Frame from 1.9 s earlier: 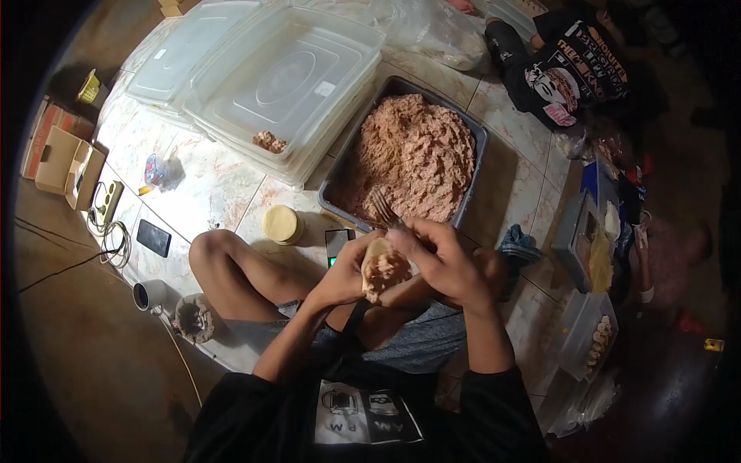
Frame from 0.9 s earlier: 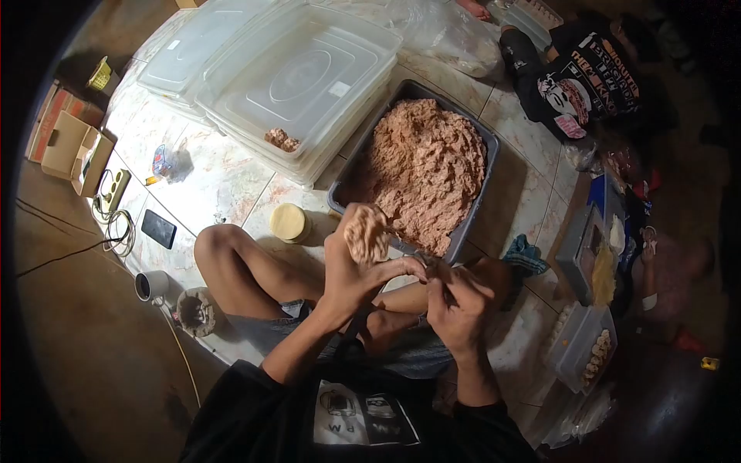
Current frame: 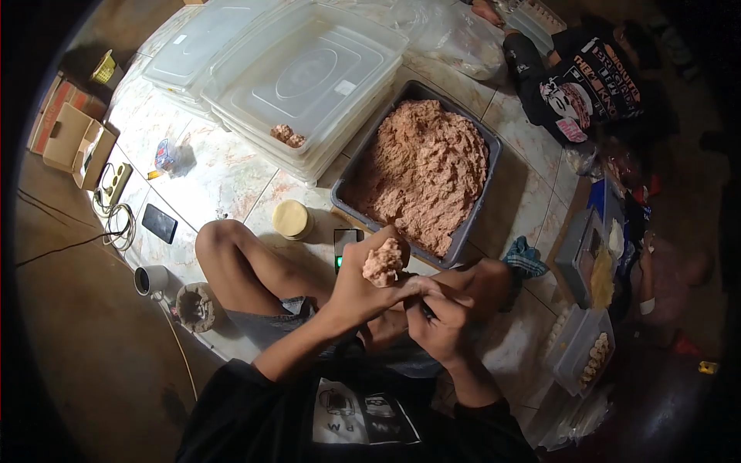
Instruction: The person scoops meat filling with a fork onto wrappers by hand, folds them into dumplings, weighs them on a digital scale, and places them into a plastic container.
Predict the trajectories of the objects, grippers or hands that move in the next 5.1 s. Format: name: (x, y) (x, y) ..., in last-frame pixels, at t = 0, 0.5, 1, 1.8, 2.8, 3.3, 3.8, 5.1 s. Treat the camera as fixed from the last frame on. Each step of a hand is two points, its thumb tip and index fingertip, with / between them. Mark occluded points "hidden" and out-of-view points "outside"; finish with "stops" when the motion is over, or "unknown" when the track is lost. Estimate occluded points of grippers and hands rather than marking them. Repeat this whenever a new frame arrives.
metal fork with blue handle: (424, 306) (418, 267) (420, 274) (442, 292) (426, 270) (467, 255) (407, 278) (444, 240)
meat dumpling in round wrapper: (384, 262) (370, 242) (388, 250) (360, 250) (378, 248) (367, 232) (392, 252) (285, 253)
left hand: (430, 282)/(396, 264) (412, 262)/(382, 240) (388, 254)/(382, 237) (395, 271)/(390, 243) (387, 255)/(381, 237) (393, 236)/(380, 226) (396, 258)/(390, 239) (334, 240)/(310, 238)
right hand: (406, 288)/(405, 285) (426, 280)/(424, 274) (421, 274)/(425, 280) (424, 270)/(435, 274) (432, 277)/(438, 280) (469, 264)/(473, 265) (414, 287)/(424, 289) (447, 238)/(446, 234)

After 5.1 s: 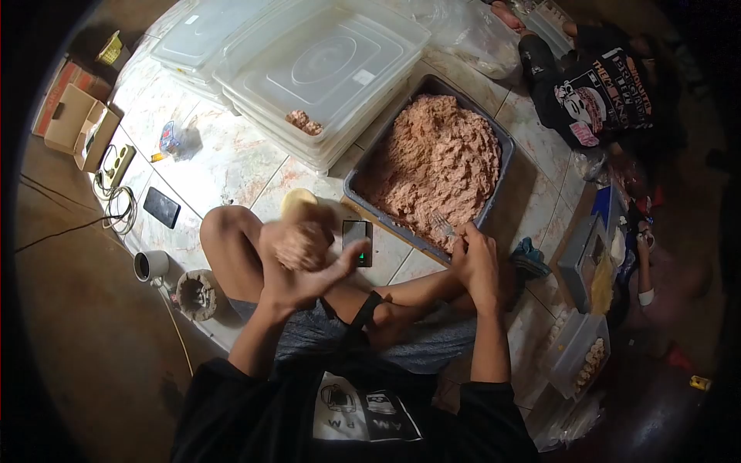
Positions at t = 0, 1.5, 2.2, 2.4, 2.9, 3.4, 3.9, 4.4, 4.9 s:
metal fork with blue handle: (456, 237) (448, 222) (455, 192) (449, 209) (466, 229) (433, 217) (408, 237) (404, 238) (452, 232)
meat dumpling in round wrapper: (300, 245) hidden (354, 233) (354, 233) (354, 233) (354, 233) hidden hidden hidden
meat dumpling in round wrapper: hidden hidden (291, 207) (268, 204) (352, 216) (398, 208) (373, 222) (378, 227) (401, 251)
left hand: (351, 234)/(327, 231) (312, 216)/(308, 208) (301, 201)/(297, 197) (249, 193)/(266, 185) (337, 192)/(353, 187) (427, 204)/(422, 203) (341, 180)/(388, 205) (341, 186)/(399, 209) (397, 237)/(408, 222)
right hand: (460, 236)/(459, 232) (350, 246)/(351, 235) (440, 198)/(443, 200) (421, 215)/(427, 216) (427, 220)/(433, 224) (435, 235)/(439, 233) (414, 246)/(417, 247) (404, 243)/(413, 245) (428, 235)/(424, 240)

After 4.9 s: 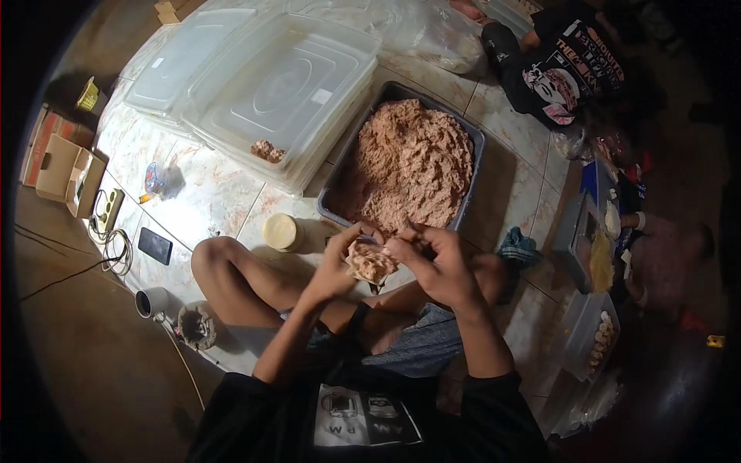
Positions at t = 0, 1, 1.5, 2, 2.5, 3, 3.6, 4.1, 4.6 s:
metal fork with blue handle: (416, 236) (405, 276) (396, 270) (410, 276) (412, 290) (399, 276) (435, 264) (396, 263) (410, 263)
meat dumpling in round wrapper: (370, 262) (352, 248) (361, 265) (374, 256) (369, 257) (367, 269) (371, 238) (365, 235) (381, 243)
left hand: (364, 249)/(376, 233) (390, 268)/(361, 236) (376, 280)/(371, 240) (396, 277)/(383, 238) (414, 278)/(381, 243) (403, 283)/(381, 252) (406, 257)/(376, 238) (396, 237)/(377, 235) (392, 234)/(380, 235)
right hand: (392, 243)/(392, 249) (407, 276)/(395, 273) (403, 278)/(401, 273) (406, 286)/(399, 276) (408, 295)/(407, 290) (407, 290)/(408, 292) (436, 273)/(436, 271) (402, 265)/(408, 268) (413, 261)/(425, 275)

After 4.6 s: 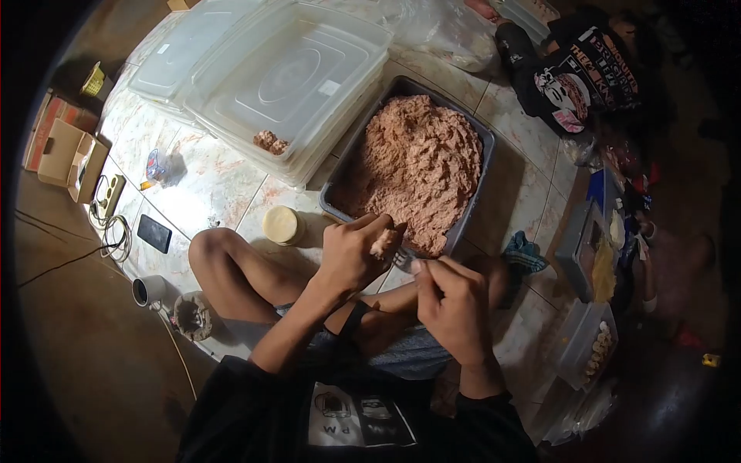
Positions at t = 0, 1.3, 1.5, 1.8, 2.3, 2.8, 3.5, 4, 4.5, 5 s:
metal fork with blue handle: (413, 266) (417, 274) (436, 266) (402, 279) (405, 295) (405, 284) (430, 225) (418, 224) stops
meat dumpling in round wrapper: hidden hidden hidden hidden (325, 252) (325, 252) (330, 249) (332, 248) (386, 268) (340, 222)
meat dumpling in round wrapper: (383, 243) (380, 251) (374, 238) (386, 252) (375, 273) (377, 265) (310, 215) (211, 266) (256, 257) (294, 250)
left hand: (395, 234)/(384, 234) (384, 249)/(373, 246) (398, 257)/(382, 240) (400, 260)/(395, 236) (393, 297)/(394, 275) (393, 278)/(386, 247) (346, 221)/(332, 223) (240, 236)/(235, 250) (337, 245)/(335, 226) (342, 252)/(334, 225)
right hand: (417, 264)/(428, 279) (410, 282)/(420, 284) (443, 265)/(449, 269) (406, 279)/(414, 284) (434, 292)/(438, 293) (419, 288)/(426, 288) (434, 226)/(442, 226) (332, 266)/(333, 243) (372, 273)/(377, 257) (330, 237)/(316, 220)

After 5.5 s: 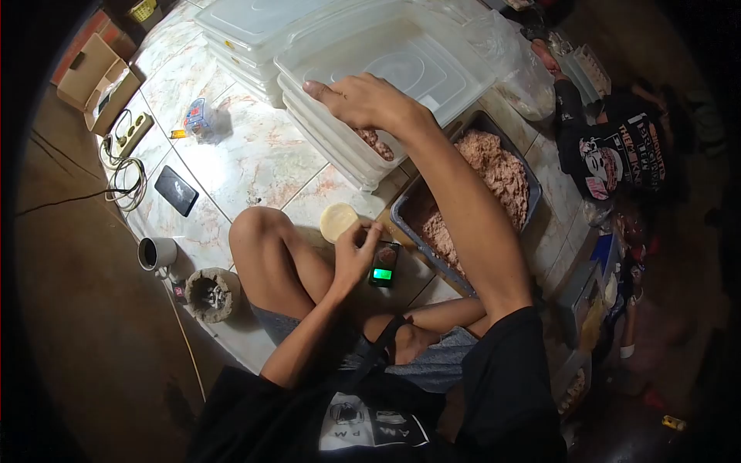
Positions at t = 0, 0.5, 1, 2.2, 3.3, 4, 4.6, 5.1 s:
metal fork with blue handle: (481, 258) (481, 258) (481, 258) hidden (514, 276) (507, 283) (514, 295) (493, 295)
meat dumpling in round wrapper: (386, 182) (351, 121) stops
meat dumpling in round wrapper: (386, 255) (386, 255) hidden (348, 111) (337, 108) stops
round wrapper with meat filling: hidden hidden hidden hidden (336, 233) (407, 273) (483, 273) (456, 257)
left hand: (378, 225)/(378, 227) (344, 218)/(350, 226) (344, 218)/(349, 226) (369, 224)/(363, 222) (321, 210)/(339, 203) (406, 255)/(414, 247) (491, 255)/(493, 252) (444, 231)/(460, 238)
right hand: (306, 84)/(343, 113) (399, 242)/(403, 227) (384, 252)/(384, 235) (400, 121)/(402, 99) (500, 277)/(503, 275) (489, 282)/(490, 283) (496, 292)/(499, 290) (481, 302)/(480, 302)

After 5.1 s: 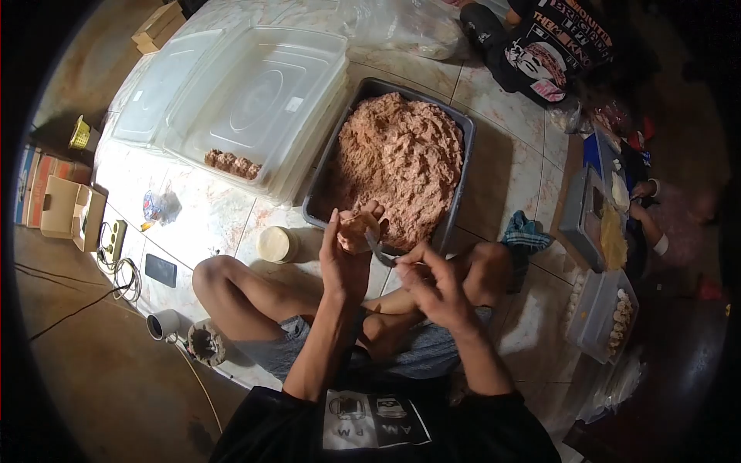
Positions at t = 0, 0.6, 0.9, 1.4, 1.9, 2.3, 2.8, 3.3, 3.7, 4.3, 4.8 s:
metal fork with blue handle: (389, 259) (390, 253) (425, 224) (407, 252) (390, 260) (381, 269) (416, 242) (369, 266) (384, 276) (383, 284) (407, 249)
round wrapper with meat filling: (358, 233) (336, 242) (334, 236) (342, 242) (320, 250) (336, 241) (336, 243) (337, 259) (347, 269) (363, 298) (367, 299)
left hand: (330, 213)/(353, 212) (345, 228)/(347, 216) (334, 219)/(343, 213) (308, 223)/(349, 219) (288, 230)/(331, 223) (351, 228)/(358, 218) (315, 225)/(342, 218) (302, 231)/(353, 236) (311, 235)/(354, 246) (325, 234)/(383, 272) (324, 258)/(376, 261)
right hand: (399, 270)/(402, 270) (392, 262)/(395, 260) (427, 235)/(430, 231) (403, 259)/(409, 259) (395, 267)/(399, 265) (385, 274)/(389, 276) (424, 251)/(425, 250) (372, 278)/(376, 274) (394, 284)/(399, 280) (387, 284)/(386, 276) (378, 271)/(388, 271)

